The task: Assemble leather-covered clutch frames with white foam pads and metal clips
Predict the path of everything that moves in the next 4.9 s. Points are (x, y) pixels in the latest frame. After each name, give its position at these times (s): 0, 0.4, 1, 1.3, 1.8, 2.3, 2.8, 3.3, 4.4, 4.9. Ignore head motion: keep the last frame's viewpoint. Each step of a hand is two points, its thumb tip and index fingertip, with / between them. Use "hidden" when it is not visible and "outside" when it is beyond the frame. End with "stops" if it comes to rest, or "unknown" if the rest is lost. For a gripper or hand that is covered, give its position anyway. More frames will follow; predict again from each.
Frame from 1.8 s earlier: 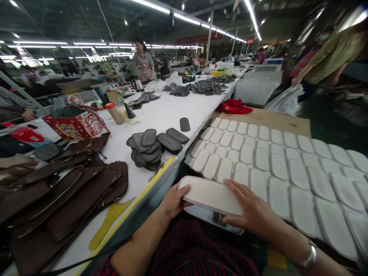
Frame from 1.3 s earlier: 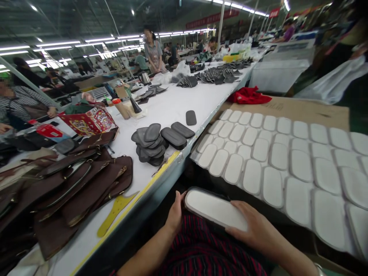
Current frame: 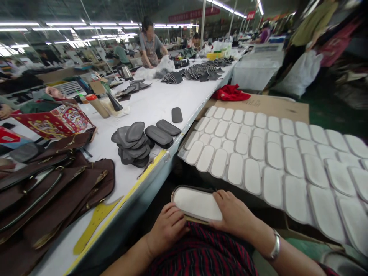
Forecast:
left hand: (186, 228)/(186, 225) (216, 240)/(215, 203) (214, 231)/(227, 216) (214, 235)/(226, 216) (213, 235)/(226, 214) (218, 243)/(226, 216) (217, 248)/(225, 216) (172, 190)/(173, 185) (219, 249)/(224, 235) (160, 212)/(156, 228)
right hand: (213, 220)/(213, 200) (220, 215)/(216, 191) (257, 209)/(256, 209) (244, 208)/(248, 209) (243, 192)/(239, 188) (240, 209)/(242, 219) (233, 213)/(233, 216) (230, 211)/(233, 212) (252, 237)/(216, 238) (243, 250)/(236, 250)

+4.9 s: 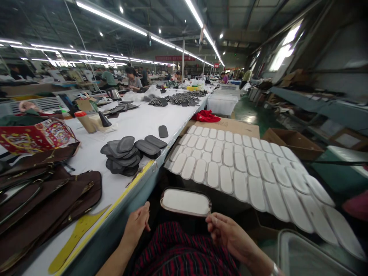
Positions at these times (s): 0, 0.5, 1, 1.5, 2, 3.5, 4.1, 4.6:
left hand: (151, 205)/(147, 221) (145, 194)/(145, 189) (195, 202)/(198, 197) (176, 196)/(179, 190) (170, 196)/(174, 190) (198, 227)/(198, 211) (196, 220)/(197, 214) (197, 210)/(197, 213)
right hand: (213, 217)/(210, 220) (200, 187)/(198, 194) (199, 190)/(196, 197) (185, 188)/(186, 199) (178, 188)/(174, 192) (206, 218)/(201, 205) (207, 217)/(202, 220) (204, 211)/(200, 211)

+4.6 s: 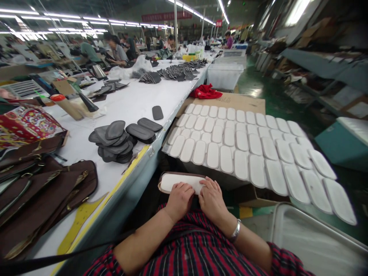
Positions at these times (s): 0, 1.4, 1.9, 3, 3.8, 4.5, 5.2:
yellow plastic scraper tool: (79, 222) (79, 222) (79, 222) (230, 194) (218, 188) (219, 197) (216, 192)
left hand: (195, 194)/(196, 196) (169, 191)/(160, 177) (147, 201)/(132, 183) (202, 207)/(198, 173) (205, 203)/(205, 172) (201, 200)/(202, 172) (203, 201)/(203, 168)
right hand: (202, 194)/(199, 194) (172, 197)/(175, 177) (169, 190)/(172, 171) (223, 187)/(223, 192) (209, 173)/(212, 181) (215, 185)/(217, 192) (212, 179)/(214, 186)

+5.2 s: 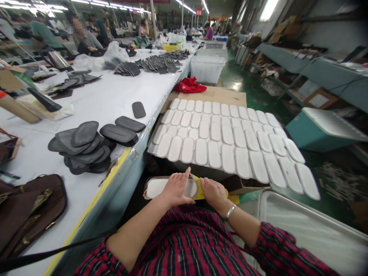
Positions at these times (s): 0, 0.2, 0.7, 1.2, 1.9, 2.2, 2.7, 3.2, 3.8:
yellow plastic scraper tool: (206, 189) (204, 182) (206, 190) (205, 194) (212, 172) (199, 171) (204, 170) (172, 172) (174, 183)
left hand: (194, 205)/(192, 169) (193, 204)/(191, 168) (187, 206)/(182, 175) (183, 206)/(182, 176) (197, 185)/(196, 181) (195, 184)/(195, 181) (131, 185)/(136, 179) (132, 183)/(153, 179) (145, 184)/(152, 180)
right hand: (201, 180)/(204, 186) (199, 175)/(202, 180) (207, 183)/(208, 191) (207, 185)/(205, 197) (218, 164)/(213, 168) (203, 161)/(196, 170) (199, 163)/(196, 174) (150, 170)/(161, 171) (149, 181)/(161, 180)

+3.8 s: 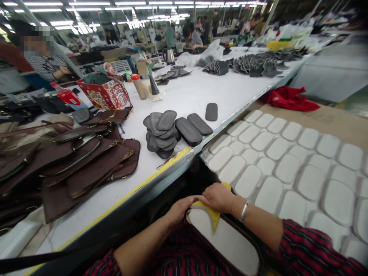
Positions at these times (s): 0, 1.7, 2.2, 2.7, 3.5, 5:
yellow plastic scraper tool: (213, 205) hidden hidden outside (168, 233) outside

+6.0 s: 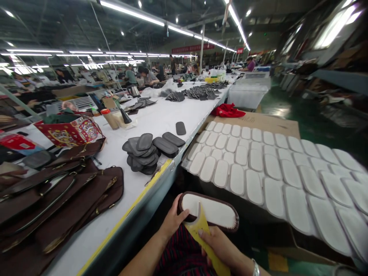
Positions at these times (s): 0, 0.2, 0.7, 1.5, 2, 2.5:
yellow plastic scraper tool: (206, 242) (203, 243) (185, 247) (149, 225) (138, 188) (138, 186)
left hand: (187, 209)/(183, 194) (179, 197)/(185, 195) (179, 201)/(181, 201) (145, 210)/(149, 210) (132, 163)/(132, 157) (140, 146)/(141, 146)
right hand: (198, 229)/(201, 245) (197, 230)/(200, 248) (192, 261)/(189, 261) (148, 225)/(152, 225) (147, 185)/(143, 193) (147, 234)/(150, 222)

